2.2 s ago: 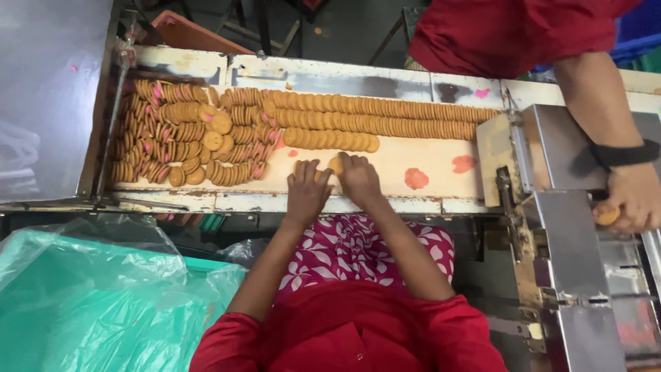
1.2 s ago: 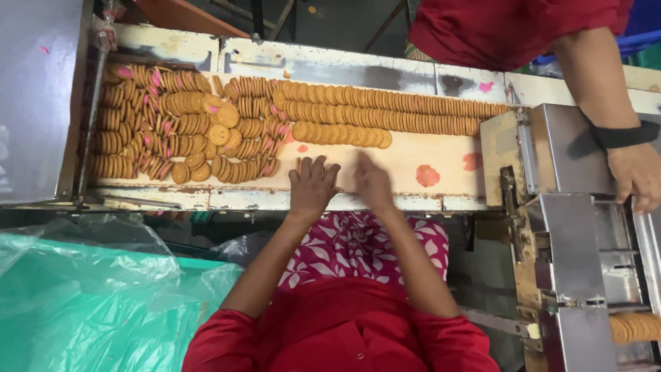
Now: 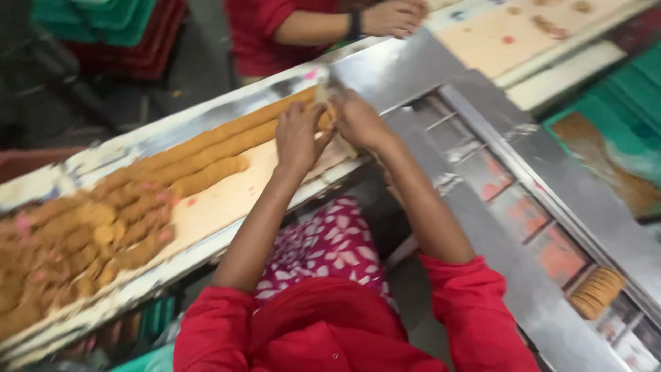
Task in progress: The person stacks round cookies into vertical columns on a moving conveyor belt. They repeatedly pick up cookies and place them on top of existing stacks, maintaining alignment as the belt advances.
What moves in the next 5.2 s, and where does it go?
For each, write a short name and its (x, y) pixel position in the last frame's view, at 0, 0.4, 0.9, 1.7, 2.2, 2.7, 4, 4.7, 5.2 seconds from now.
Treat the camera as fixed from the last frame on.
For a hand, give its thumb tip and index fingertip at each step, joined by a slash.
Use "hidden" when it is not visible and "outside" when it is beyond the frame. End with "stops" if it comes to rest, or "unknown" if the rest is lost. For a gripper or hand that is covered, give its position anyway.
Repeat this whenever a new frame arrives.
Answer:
stack of round cookies: (324, 118) (468, 150) (480, 157) hidden hidden hidden hidden hidden hidden
stack of round cookies: (210, 176) (210, 176) (210, 176) (226, 184) (241, 199) (249, 204) (469, 166) (513, 191) (513, 191)
small handful of round cookies: hidden hidden hidden hidden hidden hidden (254, 203) (257, 198) (293, 202)
left hand: (330, 131)/(322, 107) (464, 160)/(469, 137) (431, 211)/(435, 179) (197, 210)/(193, 191) (240, 214)/(221, 191) (245, 216)/(232, 199) (264, 209)/(251, 192) (267, 205)/(254, 190) (302, 217)/(280, 195)
right hand: (338, 120)/(334, 102) (467, 155)/(465, 141) (503, 106)/(509, 97) (250, 183)/(246, 169) (245, 190)/(242, 174) (245, 205)/(242, 188) (466, 174)/(471, 150) (587, 151)/(583, 133) (301, 193)/(289, 188)

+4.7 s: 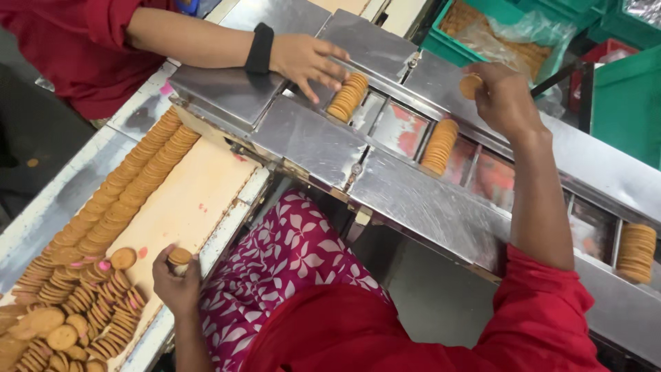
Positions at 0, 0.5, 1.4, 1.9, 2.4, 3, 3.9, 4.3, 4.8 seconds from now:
small handful of round cookies: (180, 256) (214, 253) (142, 364) outside outside (178, 307) (192, 321) (161, 347) hidden
left hand: (194, 257)/(172, 249) (232, 263)/(196, 253) (139, 367)/(133, 353) (151, 364)/(141, 358) outside (136, 363)/(91, 368) (99, 368)/outside outside outside
right hand: (475, 87)/(466, 71) (219, 240)/(204, 239) (141, 357)/(124, 349) (101, 342)/(71, 320) outside (175, 303)/(163, 307) (181, 322)/(175, 323) (165, 357)/(150, 347) outside

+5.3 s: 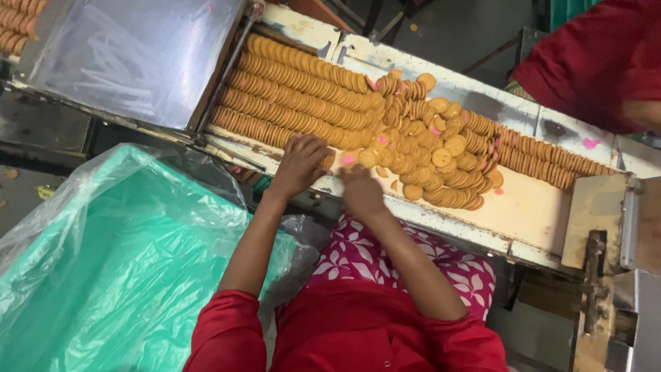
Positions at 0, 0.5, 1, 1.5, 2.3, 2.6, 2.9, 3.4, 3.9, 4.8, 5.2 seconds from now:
stack of round cookies: hidden (330, 158) (337, 167) (353, 177) outside outside outside hidden hidden hidden hidden
stack of round cookies: hidden (300, 143) (306, 157) (325, 174) outside outside outside hidden hidden hidden hidden
stack of round cookies: hidden hidden hidden hidden hidden hidden hidden hidden hidden (344, 141) (347, 155)
left hand: (329, 173)/(329, 152) (295, 158)/(299, 132) (300, 176)/(306, 144) (324, 185)/(331, 160) outside outside outside (644, 341)/(653, 329) (401, 195)/(419, 192) (362, 172)/(363, 145) (329, 155)/(344, 141)
right hand: (350, 187)/(346, 171) (339, 178)/(349, 150) (342, 190)/(353, 158) (336, 189)/(343, 164) outside outside outside outside (414, 218)/(419, 192) (373, 176)/(388, 155) (374, 190)/(392, 163)

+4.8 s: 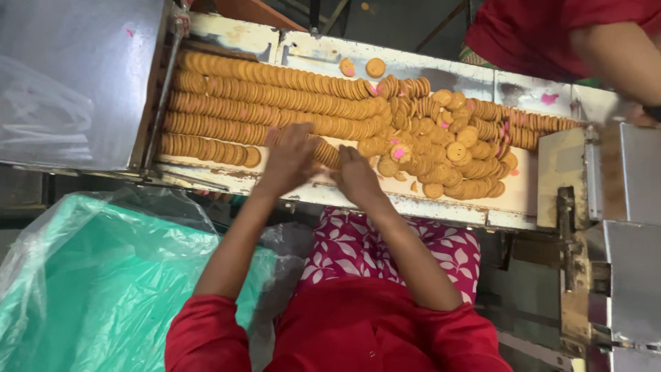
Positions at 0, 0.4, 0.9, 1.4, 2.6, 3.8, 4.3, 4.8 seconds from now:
stack of round cookies: (326, 154) (335, 165) (340, 171) (388, 164) outside hidden hidden hidden
stack of round cookies: (294, 142) (302, 155) (314, 163) (314, 163) outside hidden hidden hidden
stack of round cookies: hidden hidden hidden hidden hidden hidden (355, 132) (366, 145)
stack of round cookies: hidden hidden hidden hidden hidden hidden (329, 121) (345, 141)
left hand: (320, 169)/(314, 142) (284, 158)/(295, 142) (324, 190)/(323, 158) (315, 184)/(318, 158) (652, 299)/outside (366, 136)/(381, 118) (312, 134)/(327, 108) (347, 165)/(347, 131)
right hand: (332, 171)/(344, 146) (337, 185)/(349, 154) (336, 188)/(347, 161) (375, 176)/(388, 141) outside (375, 180)/(378, 167) (363, 157)/(374, 127) (356, 164)/(364, 137)

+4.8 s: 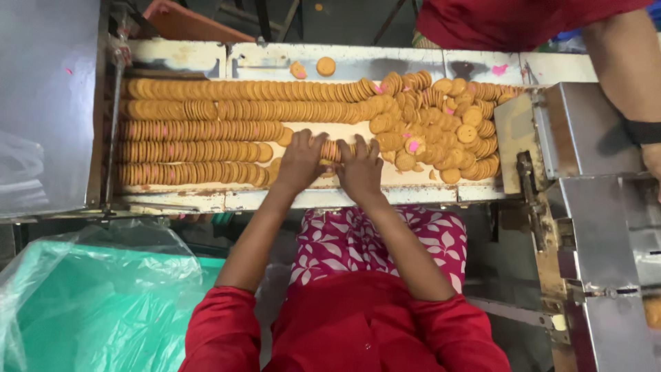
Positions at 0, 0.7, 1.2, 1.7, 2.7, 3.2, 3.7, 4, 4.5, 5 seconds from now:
stack of round cookies: (343, 151) (536, 125) outside hidden hidden hidden hidden hidden hidden hidden
stack of round cookies: (322, 150) (338, 177) (341, 170) (372, 165) (373, 168) (388, 163) (499, 158) outside outside outside
left hand: (328, 172)/(323, 140) (337, 168)/(337, 146) (347, 162)/(345, 142) (371, 176)/(376, 155) (376, 174)/(374, 154) (385, 178)/(381, 156) (496, 178)/(503, 148) (658, 243)/outside (630, 306)/outside (434, 278)/(452, 259)
right hand: (336, 170)/(340, 143) (522, 144)/(554, 113) outside (650, 255)/outside (381, 162)/(383, 155) (391, 169)/(400, 159) (497, 166)/(510, 138) outside outside (486, 191)/(481, 184)

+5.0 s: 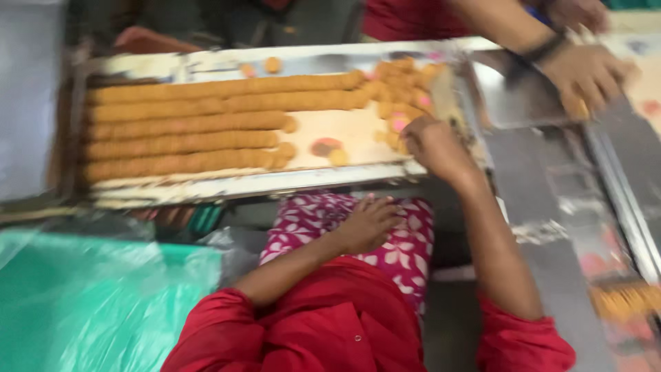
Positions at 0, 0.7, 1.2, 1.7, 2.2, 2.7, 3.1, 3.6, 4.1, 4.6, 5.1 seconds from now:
stack of round cookies: hidden (225, 160) (239, 161) (284, 155) (287, 161) (524, 113) (571, 212) (608, 251) (608, 251) hidden hidden
stack of round cookies: hidden (184, 165) (197, 166) (250, 159) (264, 162) (273, 159) (392, 152) (623, 201) (605, 256) hidden hidden
left hand: (388, 236)/(402, 215) (279, 169)/(275, 137) (182, 169)/(184, 155) (274, 176)/(259, 150) (279, 177)/(269, 151) (276, 174)/(272, 150) (391, 166)/(390, 135) (607, 212)/(615, 181) (473, 269)/(502, 235) (314, 210)/(320, 190) (230, 150)/(229, 138)
right hand: (410, 140)/(406, 135) (286, 146)/(288, 141) (263, 166)/(257, 144) (300, 165)/(287, 143) (285, 175)/(282, 147) (513, 136)/(538, 100) (589, 234)/(581, 194) (636, 214)/(643, 191) (636, 205)/(637, 184) (325, 162)/(326, 139) (283, 156)/(284, 125)

